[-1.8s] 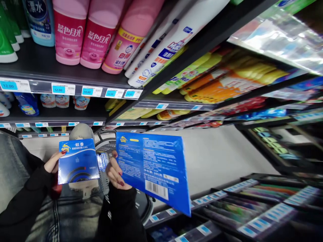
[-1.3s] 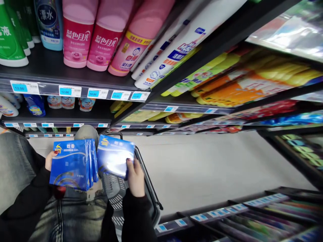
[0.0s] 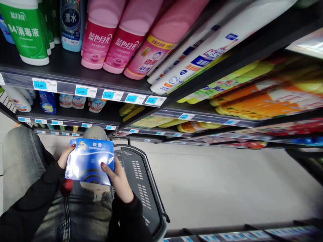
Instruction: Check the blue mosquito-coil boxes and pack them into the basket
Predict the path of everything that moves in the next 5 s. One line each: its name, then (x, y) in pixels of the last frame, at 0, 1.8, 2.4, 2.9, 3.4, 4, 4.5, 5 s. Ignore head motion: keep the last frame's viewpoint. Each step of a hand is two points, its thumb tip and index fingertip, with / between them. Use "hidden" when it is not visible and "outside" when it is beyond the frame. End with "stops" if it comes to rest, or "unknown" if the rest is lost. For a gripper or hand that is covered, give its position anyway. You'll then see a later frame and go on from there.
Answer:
blue mosquito-coil box: (91, 161) hidden (108, 154) hidden hidden hidden hidden hidden
blue mosquito-coil box: hidden (82, 163) (80, 165) (82, 159) (97, 163) (154, 170) (150, 160) (135, 153)

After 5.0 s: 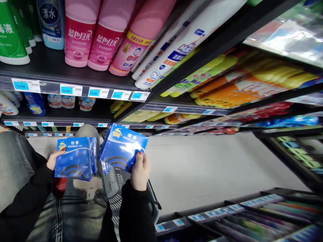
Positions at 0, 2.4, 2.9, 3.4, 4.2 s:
blue mosquito-coil box: (73, 158) (132, 170) (138, 158) (132, 157) (97, 153)
left hand: (67, 151)/(70, 147) (70, 149)/(68, 137) (71, 149)/(69, 138) (65, 150)/(73, 149) (64, 149)/(71, 148)
right hand: (140, 152)/(129, 155) (117, 153)/(106, 158) (110, 153)/(110, 158) (144, 153)/(132, 158) (98, 161)/(94, 154)

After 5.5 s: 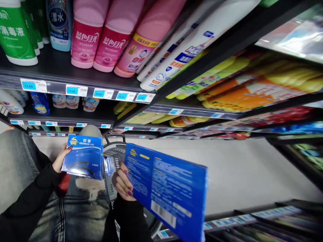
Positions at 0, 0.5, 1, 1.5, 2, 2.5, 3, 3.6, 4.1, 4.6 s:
blue mosquito-coil box: (163, 188) (150, 169) (129, 156) (105, 158) hidden hidden hidden hidden hidden hidden
blue mosquito-coil box: (83, 157) (82, 156) (77, 158) (76, 157) (79, 157) (95, 158) (115, 158) (85, 156) (82, 159) (84, 162)
left hand: (72, 146)/(72, 144) (73, 148)/(74, 144) (67, 153)/(74, 149) (67, 150)/(73, 146) (62, 141)/(79, 147) unknown
right hand: (124, 163)/(123, 172) (116, 158)/(118, 168) (146, 159)/(142, 165) (114, 157)/(109, 162) (94, 166)/(102, 152) (107, 163)/(104, 166) (125, 164)/(126, 165) (76, 174)/(69, 162) (91, 162)/(94, 152) (105, 161)/(103, 167)

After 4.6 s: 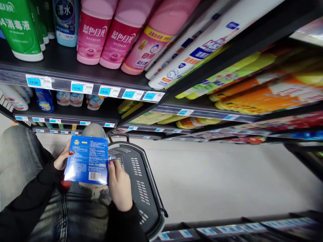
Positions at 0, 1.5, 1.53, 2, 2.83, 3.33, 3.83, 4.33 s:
blue mosquito-coil box: hidden (93, 169) (94, 169) (88, 165) (77, 166) (87, 163) (71, 163) hidden
blue mosquito-coil box: (87, 160) (74, 163) (73, 163) hidden hidden hidden hidden hidden
blue mosquito-coil box: hidden hidden hidden hidden hidden (134, 171) (95, 162) (88, 161)
left hand: (74, 153)/(76, 138) (76, 149)/(78, 141) (75, 148)/(78, 141) (75, 154)/(81, 146) (68, 149)/(79, 150) (76, 152)/(82, 148) (73, 152)/(79, 151) (71, 149)/(78, 150)
right hand: (109, 161)/(107, 166) (92, 164)/(97, 159) (98, 165)/(105, 156) (105, 163)/(109, 149) (108, 161)/(105, 158) (142, 170)/(147, 164) (89, 164)/(86, 155) (104, 162)/(106, 147)

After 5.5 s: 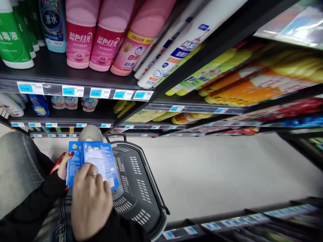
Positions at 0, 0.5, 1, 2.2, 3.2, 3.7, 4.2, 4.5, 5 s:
blue mosquito-coil box: hidden hidden hidden (115, 163) (83, 162) (95, 160) (141, 163) (138, 162) (122, 160)
blue mosquito-coil box: (99, 167) (89, 165) (77, 163) hidden hidden (68, 161) (78, 163) (79, 162) (67, 164)
blue mosquito-coil box: (75, 163) (67, 169) hidden hidden hidden hidden hidden hidden hidden
left hand: (74, 153)/(79, 151) (71, 153)/(76, 153) (63, 150)/(69, 151) unknown
right hand: (83, 171)/(80, 163) (101, 161)/(107, 145) (102, 157)/(100, 155) (134, 159)/(130, 160) (100, 155)/(98, 158) (109, 154)/(107, 158) (116, 153)/(107, 158) (115, 153)/(104, 154) (104, 152)/(96, 154)

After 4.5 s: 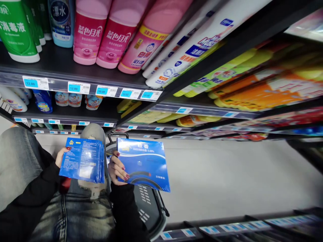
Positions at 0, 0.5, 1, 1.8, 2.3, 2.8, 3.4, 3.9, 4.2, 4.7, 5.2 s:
blue mosquito-coil box: (142, 163) (126, 161) (110, 158) hidden hidden hidden hidden hidden hidden hidden hidden
blue mosquito-coil box: (81, 160) (69, 162) (70, 164) (85, 159) (121, 162) (148, 166) (173, 179) (118, 167) hidden hidden hidden
blue mosquito-coil box: hidden hidden hidden hidden (82, 160) (83, 159) (83, 159) (72, 164) (70, 161) (86, 168) (106, 163)
left hand: (71, 151)/(76, 150) (61, 149)/(72, 147) (60, 150)/(73, 149) (68, 145)/(81, 149) (76, 152)/(78, 146) (75, 151)/(77, 149) (74, 152)/(78, 149) (64, 151)/(72, 150) (62, 149)/(70, 148) (75, 155)/(81, 156) (80, 154)/(81, 143)
right hand: (118, 153)/(108, 154) (108, 152)/(99, 153) (108, 141)/(100, 141) (100, 158)/(101, 148) (133, 159)/(131, 153) (118, 153)/(112, 149) (124, 146)/(103, 150) (115, 170)/(104, 164) unknown

